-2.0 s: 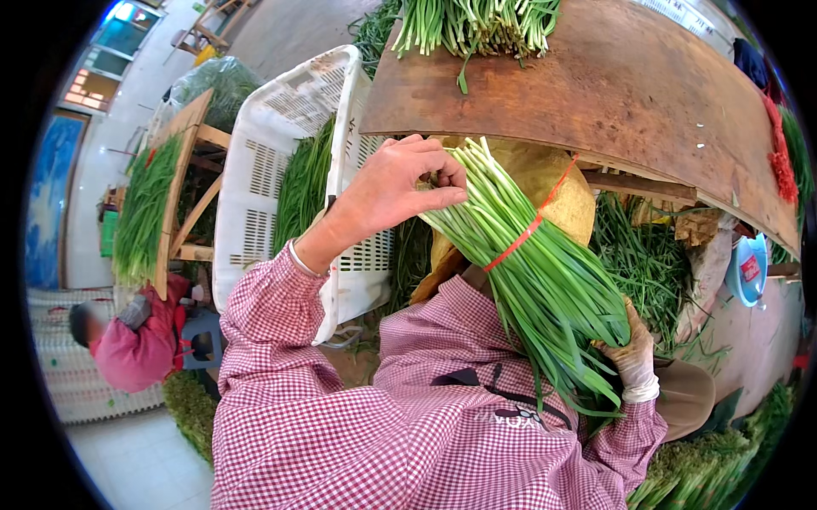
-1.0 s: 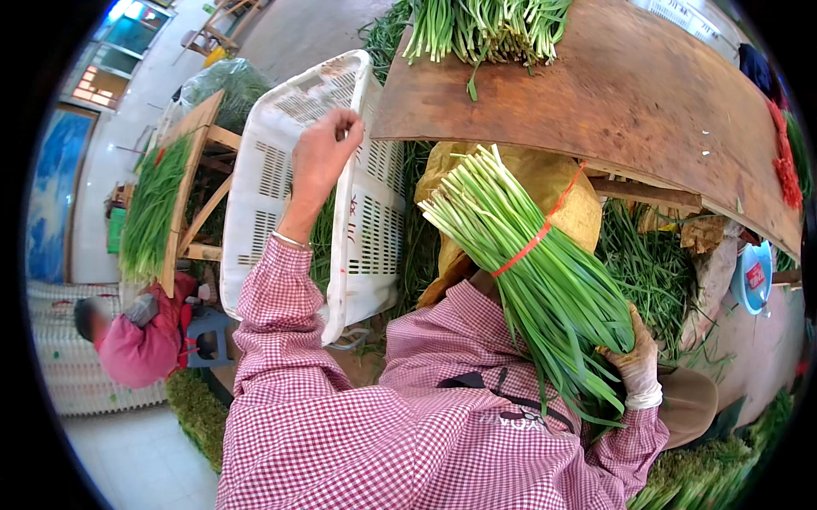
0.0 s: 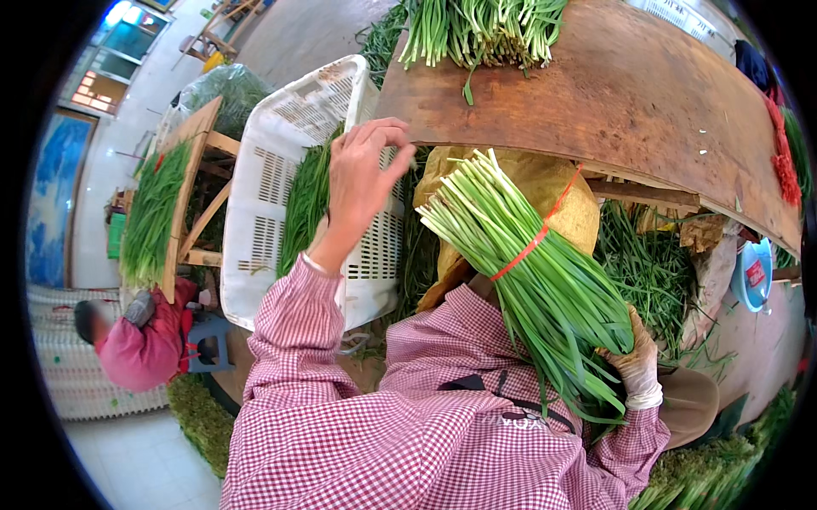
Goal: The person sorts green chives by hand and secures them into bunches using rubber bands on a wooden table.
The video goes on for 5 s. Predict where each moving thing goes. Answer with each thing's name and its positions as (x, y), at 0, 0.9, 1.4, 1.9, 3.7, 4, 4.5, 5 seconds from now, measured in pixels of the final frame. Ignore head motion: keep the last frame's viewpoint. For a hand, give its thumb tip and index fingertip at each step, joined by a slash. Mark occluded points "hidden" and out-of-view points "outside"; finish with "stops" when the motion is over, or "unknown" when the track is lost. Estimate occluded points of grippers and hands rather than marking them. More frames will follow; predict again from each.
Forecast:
chive bunch tied with red band: (534, 268) (526, 270) (529, 282) (572, 304) (657, 238) (656, 228) (673, 247) (750, 451)
left hand: (403, 150)/(398, 141) (441, 166)/(439, 156) (430, 167)/(435, 91) (472, 274)/(537, 231) (601, 257)/(620, 268) (602, 259)/(611, 259) (601, 235)/(602, 220) (749, 337)/(744, 307)
right hand: (597, 354)/(627, 302) (595, 350)/(624, 300) (596, 354)/(622, 303) (714, 368)/(723, 349) (670, 311)/(641, 285) (650, 311)/(634, 290) (660, 316)/(691, 283) outside

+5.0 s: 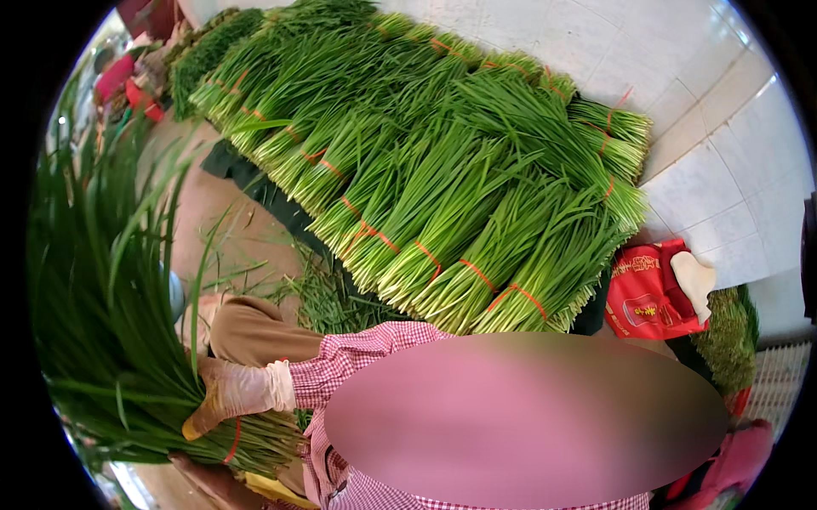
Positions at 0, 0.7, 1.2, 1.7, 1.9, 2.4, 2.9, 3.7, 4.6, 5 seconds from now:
chive bunch tied with red band: (134, 370) (469, 6) (552, 115) (552, 115) hidden hidden hidden hidden hidden hidden
left hand: (171, 459)/(170, 432) (196, 346)/(169, 295) (228, 363)/(209, 339) (257, 430)/(245, 415) (279, 440)/(271, 428) (302, 452)/(297, 444) outside outside outside outside
right hand: (192, 444)/(149, 367) outside (484, 159)/(486, 127) (234, 416)/(215, 402) (223, 422)/(208, 420) (242, 425)/(230, 425) (243, 441)/(237, 439) outside outside outside

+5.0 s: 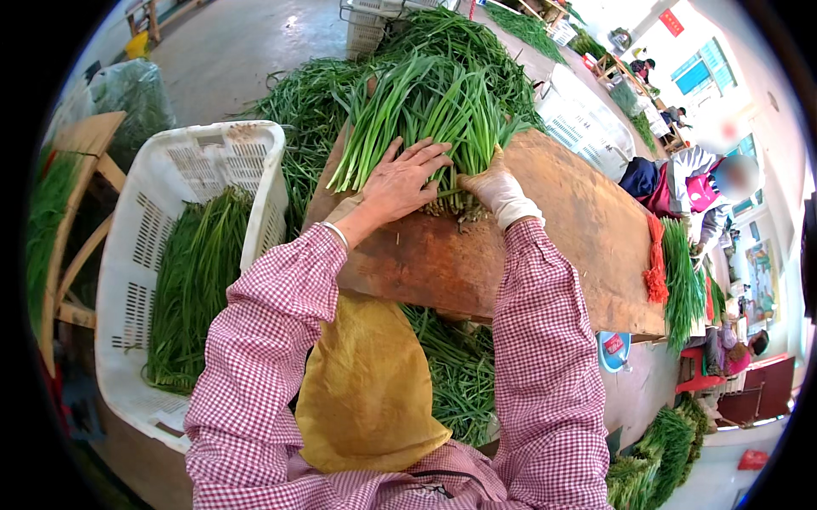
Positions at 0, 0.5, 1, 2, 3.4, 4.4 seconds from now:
loose handful of chives: (470, 140) (503, 158) (510, 158) (594, 215) (516, 326) (508, 336)
left hand: (430, 182)/(443, 161) (426, 178)/(442, 161) (478, 210)/(477, 201) (462, 167)/(462, 157) (479, 352)/(481, 335) (473, 355)/(476, 354)
right hand: (455, 181)/(494, 148) (510, 206)/(540, 173) (507, 213)/(541, 174) (591, 278)/(599, 274) (527, 377)/(510, 362) (523, 366)/(504, 361)

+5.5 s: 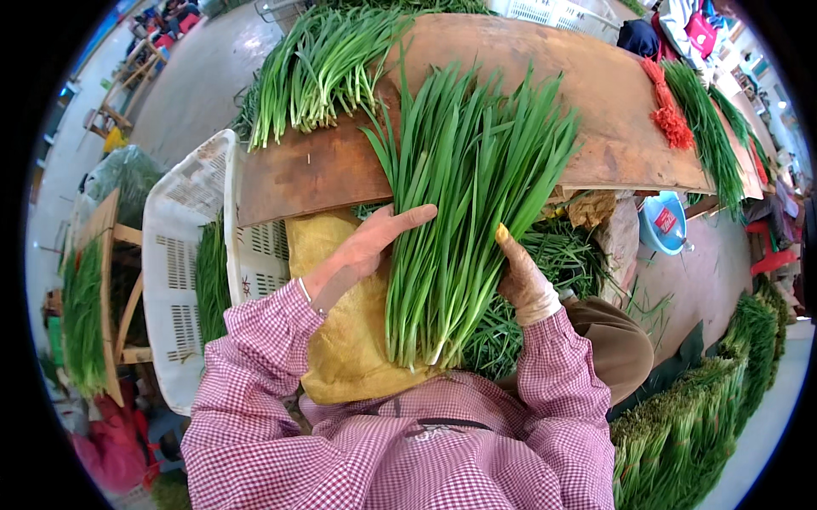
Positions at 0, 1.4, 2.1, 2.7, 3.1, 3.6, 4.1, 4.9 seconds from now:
loose handful of chives: (457, 210) outside (422, 20) (374, 98) (345, 102) (358, 162) (350, 188) (331, 204)
left hand: (433, 211)/(439, 208) outside outside outside outside (179, 30)/(195, 27) (175, 67)/(189, 62) (191, 83)/(205, 80)
right hand: (498, 229)/(472, 228) outside (590, 35)/(568, 21) (488, 206)/(486, 181) (539, 295)/(520, 297) (519, 228)/(468, 188) (515, 243)/(482, 263) (475, 234)/(448, 235)

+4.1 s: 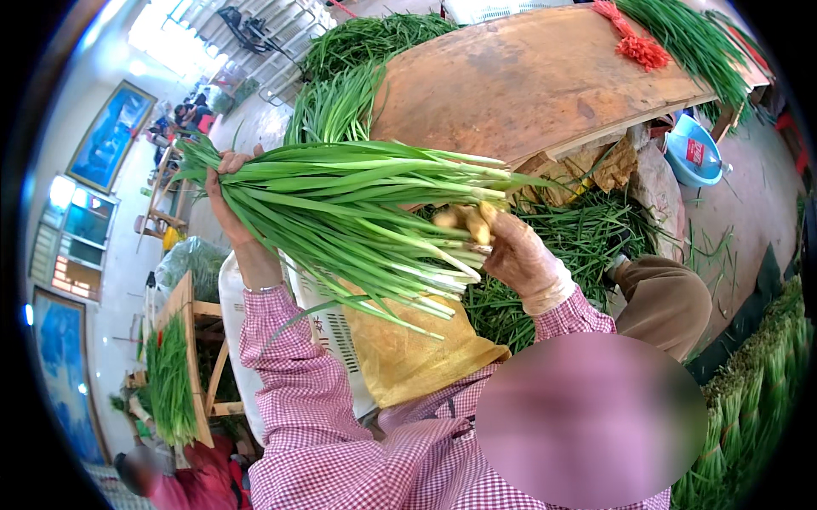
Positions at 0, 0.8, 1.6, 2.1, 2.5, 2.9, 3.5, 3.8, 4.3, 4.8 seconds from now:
loose handful of chives: (351, 210) (348, 227) (324, 265) (336, 270) (322, 267) (303, 254) (318, 207) (290, 200) (329, 202) (323, 207)
left hand: (212, 165)/(222, 160) (228, 173)/(238, 169) (181, 208)/(185, 192) (181, 209)/(189, 185) (175, 224)/(177, 204) (179, 203)/(182, 196) (182, 155)/(191, 160) (156, 169)/(162, 167) (181, 146)/(188, 150) (181, 146)/(188, 151)
right hand: (487, 210)/(468, 236) (466, 218)/(450, 228) (502, 246)/(485, 227) (438, 219)/(422, 218) (545, 249)/(527, 233) (475, 285)/(475, 297) (443, 211)/(439, 210) (532, 272)/(538, 264) (422, 219)/(413, 198) (428, 223)/(418, 199)

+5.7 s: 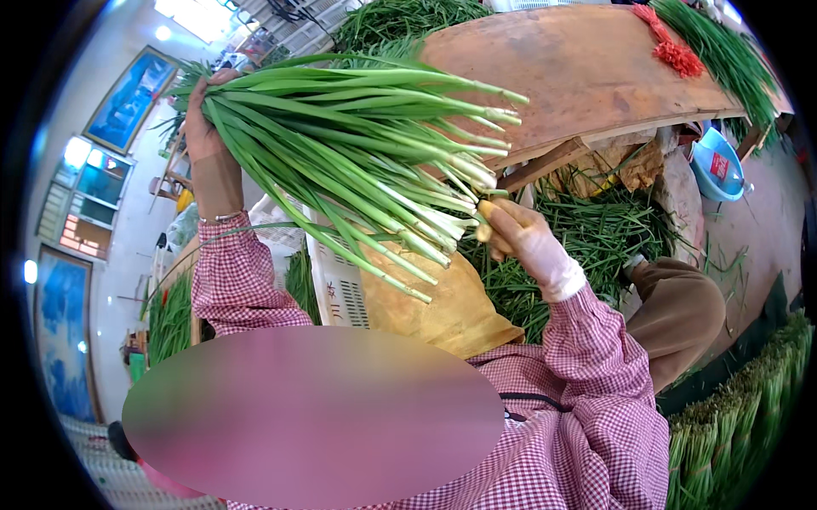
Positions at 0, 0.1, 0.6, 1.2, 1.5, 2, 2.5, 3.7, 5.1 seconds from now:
loose handful of chives: (345, 143) (354, 130) (372, 130) (407, 115) (417, 77) (434, 116) (369, 98) (387, 103) (379, 59)
left hand: (208, 76)/(213, 81) (210, 76)/(214, 82) (224, 62)/(230, 70) (221, 48)/(242, 46) (251, 34)/(278, 20) (271, 80)/(297, 65) (211, 46)/(223, 42) (230, 38)/(245, 36) (227, 11)/(239, 9)
right hand: (497, 222)/(484, 222) (531, 252)/(532, 242) (478, 173)/(469, 147) (520, 155)/(505, 136) (575, 173)/(549, 149) (638, 242)/(646, 226) (538, 170)/(502, 155) (501, 238)/(483, 245) (564, 228)/(548, 227)

